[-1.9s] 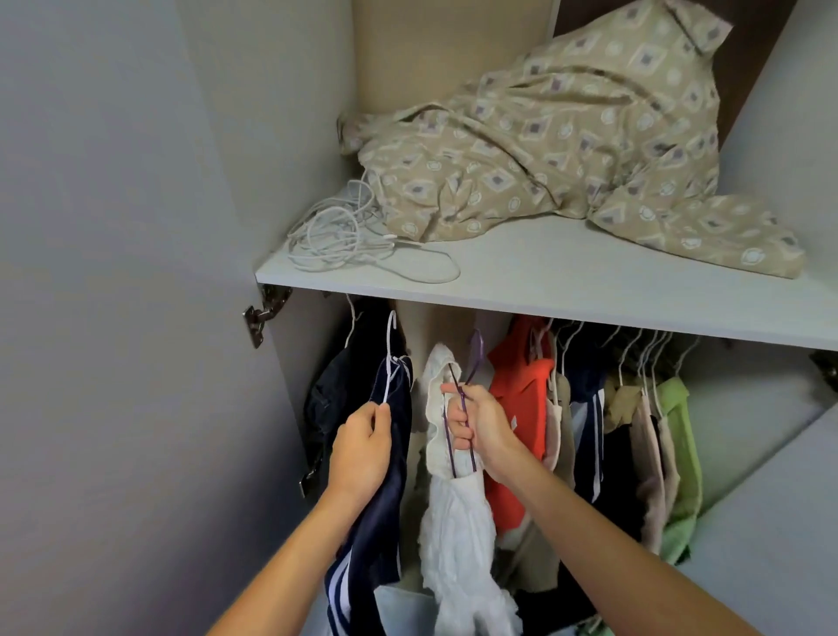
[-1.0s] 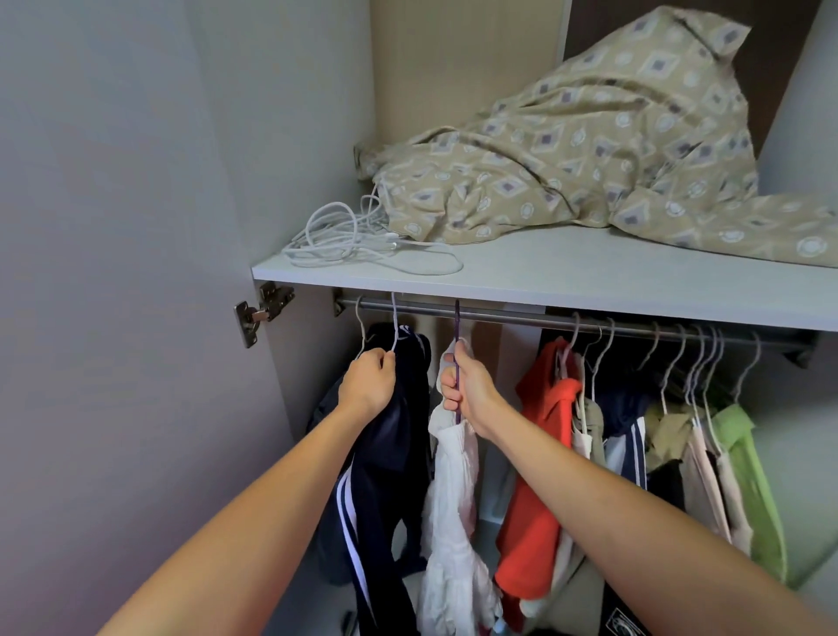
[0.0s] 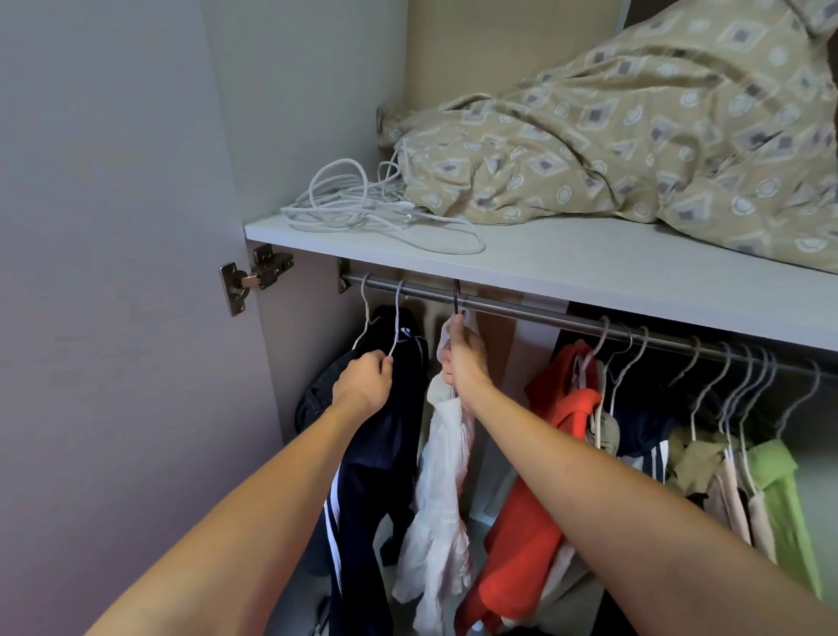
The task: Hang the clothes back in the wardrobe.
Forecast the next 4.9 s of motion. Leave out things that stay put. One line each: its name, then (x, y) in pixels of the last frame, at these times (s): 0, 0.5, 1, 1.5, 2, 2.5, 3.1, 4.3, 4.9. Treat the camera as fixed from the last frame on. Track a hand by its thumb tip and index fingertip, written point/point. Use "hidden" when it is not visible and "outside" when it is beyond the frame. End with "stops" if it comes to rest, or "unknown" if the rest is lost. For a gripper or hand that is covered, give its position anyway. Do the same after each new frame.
navy striped track pants on white hanger: (367, 485) (367, 482) (348, 501) (343, 481) (337, 486) stops
white ruffled garment on dark hanger: (439, 492) (434, 512) (416, 496) (375, 490) (369, 515) stops
left hand: (387, 355)/(384, 377) (385, 359)/(382, 381) (370, 361)/(361, 379) (343, 396)/(344, 377) (259, 481)/(253, 442) unknown
right hand: (454, 311)/(442, 341) (444, 324)/(434, 355) (419, 322)/(409, 342) (400, 374)/(397, 370) (344, 415)/(338, 401) outside unknown

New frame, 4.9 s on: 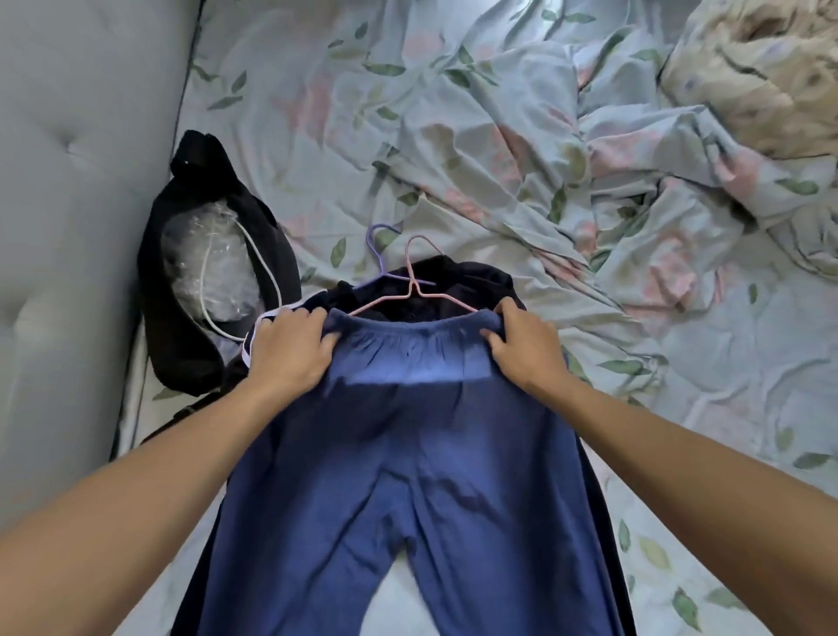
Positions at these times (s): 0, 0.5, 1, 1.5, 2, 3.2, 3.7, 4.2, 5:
blue trousers on pink hanger: (409, 459) (408, 454) (427, 483) outside hidden hidden hidden hidden hidden
dark striped track pants on purple hanger: (452, 279) (435, 288) (413, 327) (567, 419) hidden hidden hidden hidden hidden
left hand: (329, 333)/(313, 331) (325, 340)/(314, 325) (376, 397)/(354, 379) unknown
right hand: (491, 330)/(504, 325) (473, 327)/(488, 333) (507, 354)/(522, 358) outside unknown

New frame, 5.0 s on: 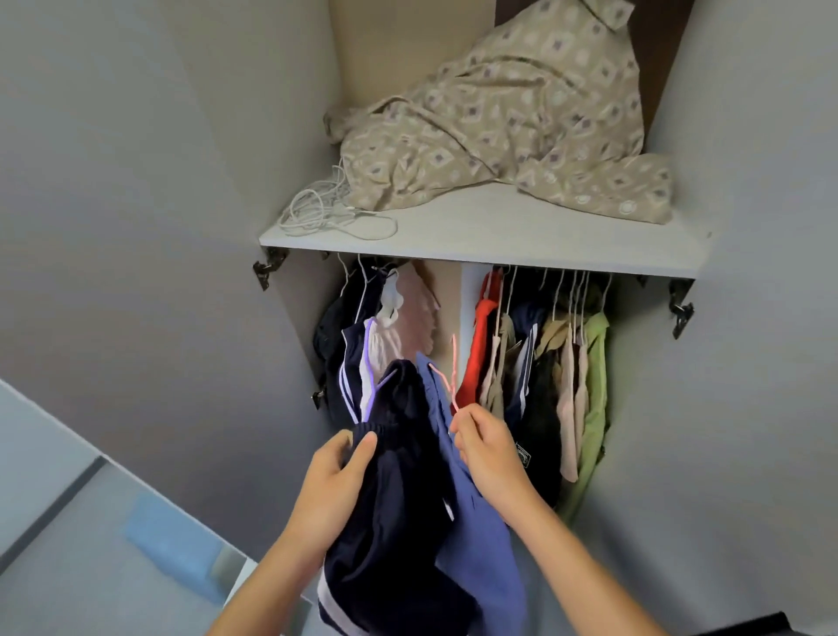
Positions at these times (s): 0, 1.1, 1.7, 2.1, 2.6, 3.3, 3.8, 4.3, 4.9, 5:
navy striped track pants on white hanger: (351, 374) (351, 374) (351, 374) (351, 374) (351, 374) (351, 374) (351, 374) (351, 374) (365, 435) (367, 441)
blue trousers on pink hanger: (474, 525) (455, 440) (454, 414) (461, 374) (462, 392) (447, 417) (448, 389) (449, 383) (486, 412) (486, 412)
dark striped track pants on purple hanger: (390, 518) (363, 424) (392, 403) (409, 382) (420, 384) (405, 396) (410, 377) (413, 378) (418, 428) (420, 431)
left hand: (375, 426)/(357, 465) (357, 338)/(341, 349) (386, 316)/(378, 332) (400, 294)/(389, 310) (409, 307)/(404, 323) (393, 360)/(382, 360) (387, 382)/(382, 381) (390, 436)/(385, 435) (384, 506)/(379, 495) (388, 507)/(381, 500)
right hand: (462, 420)/(460, 440) (421, 343)/(413, 356) (434, 316)/(432, 327) (440, 282)/(436, 294) (444, 294)/(443, 302) (432, 355)/(446, 337) (431, 396)/(435, 393) (424, 441)/(430, 435) (416, 517)/(406, 498) (415, 517)/(408, 497)

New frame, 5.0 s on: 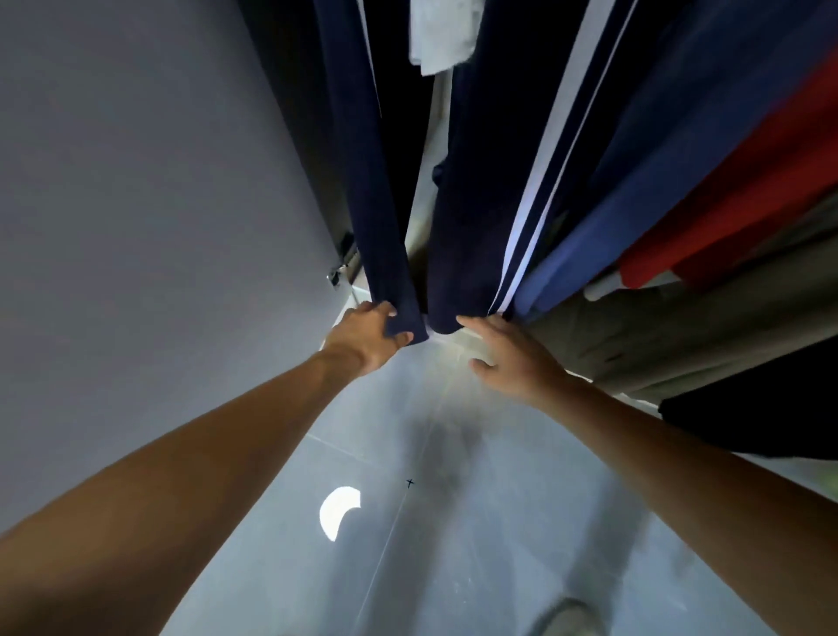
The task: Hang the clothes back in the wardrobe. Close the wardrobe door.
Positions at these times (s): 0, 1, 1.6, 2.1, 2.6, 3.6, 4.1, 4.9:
navy striped track pants on white hanger: (369, 170) (417, 156) (396, 189) (387, 183) (395, 165) hidden hidden hidden
dark striped track pants on purple hanger: (524, 157) (530, 128) (508, 156) (506, 162) (523, 164) hidden hidden hidden
left hand: (408, 331)/(392, 313) (449, 272)/(440, 253) (435, 303)/(434, 274) (420, 283)/(414, 274) (411, 289)/(410, 257) (396, 416)/(370, 371) unknown
right hand: (472, 364)/(458, 318) (467, 286)/(473, 238) (460, 322)/(452, 275) (445, 308)/(436, 275) (444, 303)/(434, 268) (425, 445)/(422, 373) unknown

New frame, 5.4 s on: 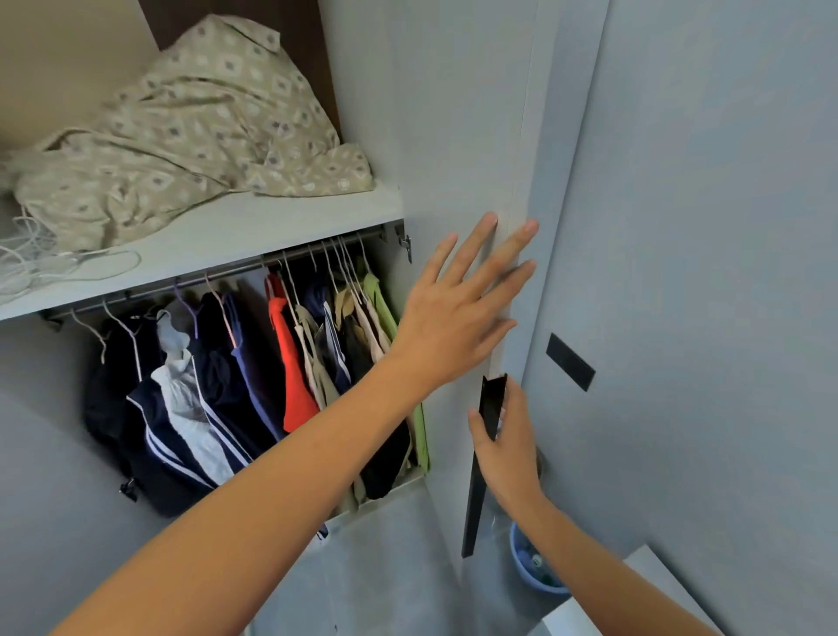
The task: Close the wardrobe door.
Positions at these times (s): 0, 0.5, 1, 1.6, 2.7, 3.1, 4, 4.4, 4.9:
white wardrobe door with black handle: (478, 197) (350, 253) (329, 263) stops
plain white wardrobe door: (52, 538) (52, 538) (52, 538) (52, 538) (52, 538) outside outside outside (9, 327)
left hand: (505, 314)/(518, 258) (307, 322)/(293, 258) (221, 291)/(202, 226) (208, 267)/(192, 199) outside outside outside outside (150, 279)/(69, 151)
right hand: (472, 409)/(494, 377) (339, 403)/(334, 412) (261, 355)/(262, 366) (245, 325)/(241, 324) (63, 535)/(69, 495) outside outside (61, 498)/(71, 498) (196, 355)/(229, 332)

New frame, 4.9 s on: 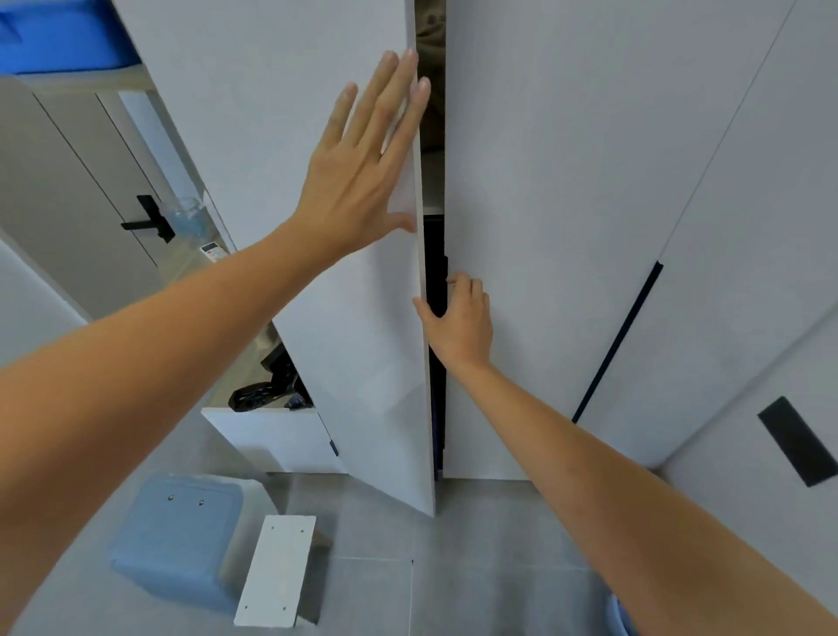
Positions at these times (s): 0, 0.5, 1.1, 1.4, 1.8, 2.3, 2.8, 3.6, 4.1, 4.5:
white wardrobe door with black handle: (557, 236) (557, 236) (557, 236) (551, 232) (549, 234) (550, 232) (555, 219) (559, 218) (558, 235) (550, 237)
plain white wardrobe door: (321, 236) (329, 231) (337, 218) (337, 222) (336, 226) (333, 221) (325, 193) (319, 184) (320, 223) (327, 228)
left hand: (418, 218)/(412, 78) (442, 184)/(428, 67) (445, 159)/(440, 61) (449, 152)/(437, 61) (446, 148)/(435, 62) (437, 134)/(428, 58) (420, 123)/(445, 55) (426, 135)/(425, 91) (408, 152)/(406, 102) (417, 153)/(415, 94)
right hand: (418, 298)/(448, 284) (436, 259)/(469, 250) (434, 265)/(446, 258) (441, 276)/(444, 257) (457, 279)/(446, 262) (446, 270)/(448, 266) (452, 281)/(453, 287) (459, 295)/(459, 301) (451, 287)/(450, 279) (443, 296)/(438, 290)

